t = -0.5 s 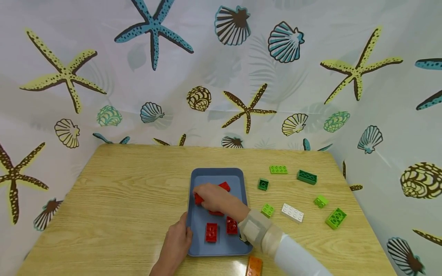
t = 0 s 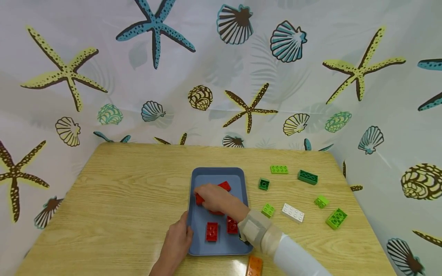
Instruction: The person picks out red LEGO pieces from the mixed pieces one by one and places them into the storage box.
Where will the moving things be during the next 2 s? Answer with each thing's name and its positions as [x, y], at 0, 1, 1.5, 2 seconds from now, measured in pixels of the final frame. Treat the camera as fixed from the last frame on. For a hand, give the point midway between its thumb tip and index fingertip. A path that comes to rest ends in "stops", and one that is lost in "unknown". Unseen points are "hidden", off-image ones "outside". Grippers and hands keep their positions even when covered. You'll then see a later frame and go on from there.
right hand: [201, 196] [199, 196] [198, 192] [203, 182]

